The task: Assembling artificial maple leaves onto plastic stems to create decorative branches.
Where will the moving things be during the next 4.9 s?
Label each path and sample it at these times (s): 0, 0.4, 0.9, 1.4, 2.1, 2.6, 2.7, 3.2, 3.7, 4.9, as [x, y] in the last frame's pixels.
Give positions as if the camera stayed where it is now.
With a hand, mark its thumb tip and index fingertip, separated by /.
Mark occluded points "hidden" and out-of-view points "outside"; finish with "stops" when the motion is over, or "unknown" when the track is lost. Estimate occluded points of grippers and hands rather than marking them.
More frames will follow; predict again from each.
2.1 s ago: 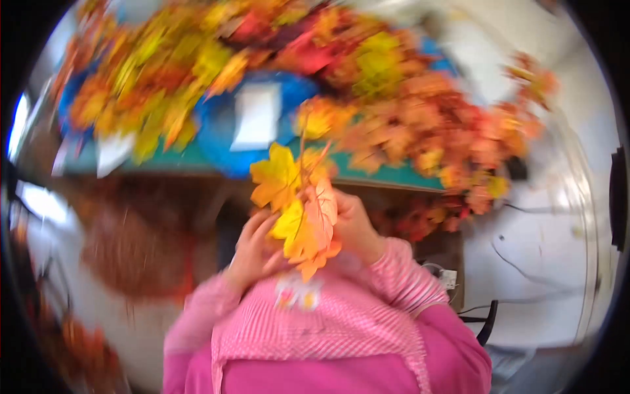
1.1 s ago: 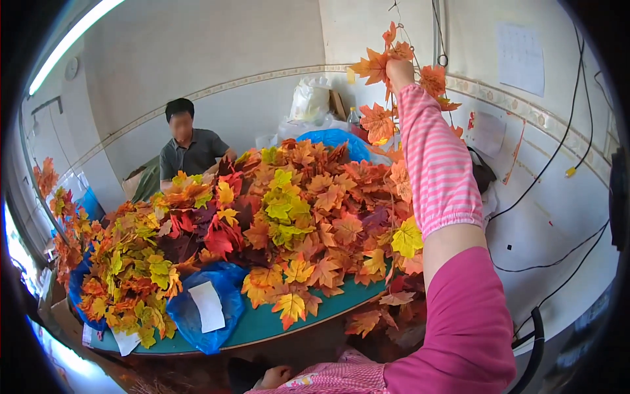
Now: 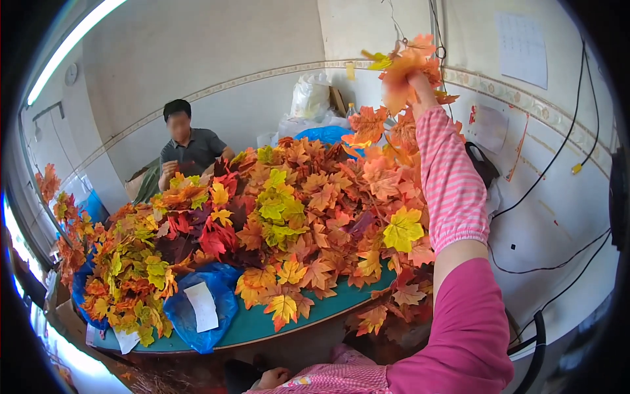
maple leaf branch: [394, 108] [396, 98] [398, 98] [413, 129] hidden hidden hidden hidden hidden hidden
left hand: [289, 374]/[288, 371] [289, 373]/[288, 370] [289, 373]/[288, 371] [286, 376]/[289, 374] [269, 383]/[271, 380] [239, 386]/[239, 381] [236, 388]/[236, 384] outside [175, 390]/[166, 389] outside
right hand: [400, 58]/[393, 57] [393, 50]/[392, 47] [398, 48]/[400, 50] [417, 74]/[421, 74] [403, 306]/[395, 293] [371, 316]/[372, 311] [325, 339]/[323, 338] [252, 382]/[251, 380] [219, 388]/[219, 388] [164, 373]/[164, 375]

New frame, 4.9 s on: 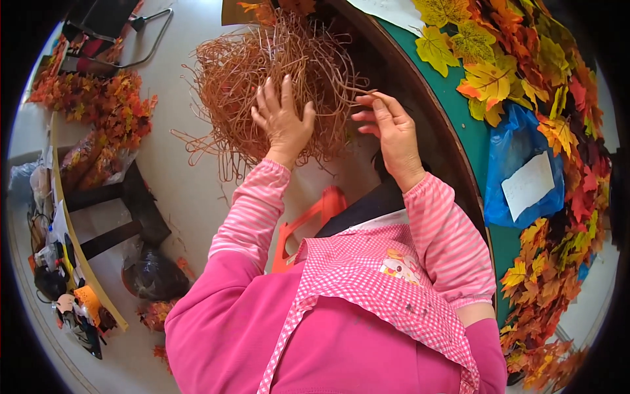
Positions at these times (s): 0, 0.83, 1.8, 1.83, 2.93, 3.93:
small bunch of brown plastic stems: [349, 91] [480, 251] [434, 270] [440, 257] [381, 225] [394, 231]
left hand: [305, 105]/[283, 77] [308, 99]/[288, 75] [424, 169]/[434, 179] [388, 133]/[404, 146] [377, 162]/[372, 149] [362, 239]/[361, 233]
right hand: [375, 100]/[362, 94] [558, 338]/[559, 330] [488, 286]/[483, 284] [492, 290]/[488, 289] [431, 244]/[435, 235] [432, 239]/[428, 236]

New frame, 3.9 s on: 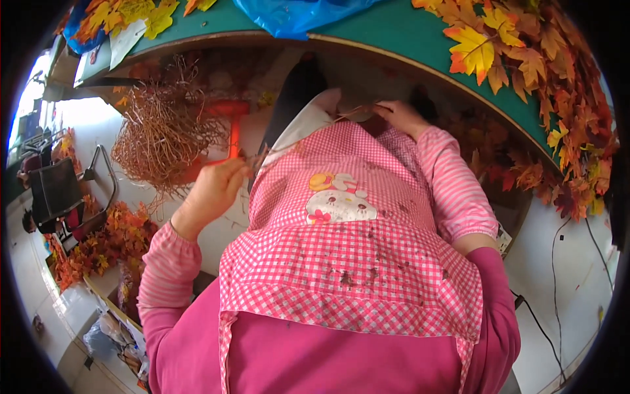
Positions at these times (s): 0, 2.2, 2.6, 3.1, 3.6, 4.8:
small bunch of brown plastic stems: [305, 136] [205, 119] [273, 124] [307, 109] [295, 116] hidden
left hand: [242, 171]/[246, 167] [174, 148]/[178, 146] [237, 141]/[248, 142] [280, 134]/[277, 113] [272, 120]/[274, 116] [341, 75]/[343, 76]
right hand: [379, 109]/[378, 110] [428, 112]/[428, 111] [340, 106]/[329, 94] [323, 90]/[303, 110] [308, 133]/[305, 141] [440, 104]/[438, 96]

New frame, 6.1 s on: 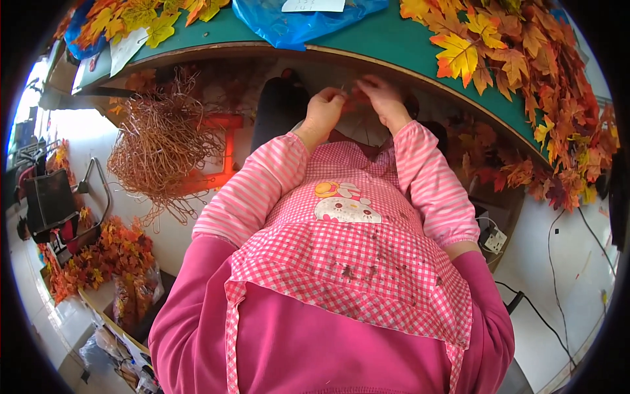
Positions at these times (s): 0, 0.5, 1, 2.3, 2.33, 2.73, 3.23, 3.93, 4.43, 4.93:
single brown plastic stem: hidden [276, 146] hidden outside outside [403, 50] [411, 37] [408, 35] [415, 34] [416, 35]
left hand: [345, 90]/[348, 91] [270, 108]/[280, 109] [325, 116]/[336, 115] outside outside [403, 53]/[407, 49] [413, 40]/[415, 39] [410, 29]/[408, 29] [415, 33]/[414, 28] [416, 40]/[417, 34]
right hand: [359, 79]/[355, 78] [436, 107]/[440, 99] [329, 97]/[323, 101] [389, 106]/[390, 77] [392, 110]/[395, 80] [497, 89]/[498, 84] [521, 75]/[524, 72] [567, 76]/[567, 75] [427, 39]/[423, 36] [428, 38]/[425, 36]

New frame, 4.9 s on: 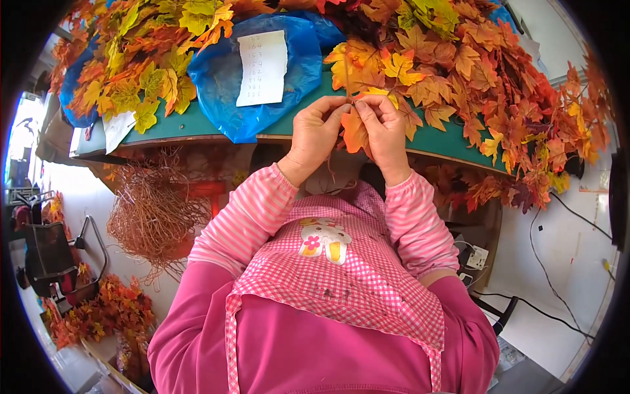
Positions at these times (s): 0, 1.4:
single brown plastic stem: [348, 103] [327, 108]
orange maple leaf: [355, 130] [347, 140]
left hand: [347, 109]/[348, 102] [328, 112]/[330, 110]
right hand: [358, 104]/[355, 102] [495, 87]/[503, 74]

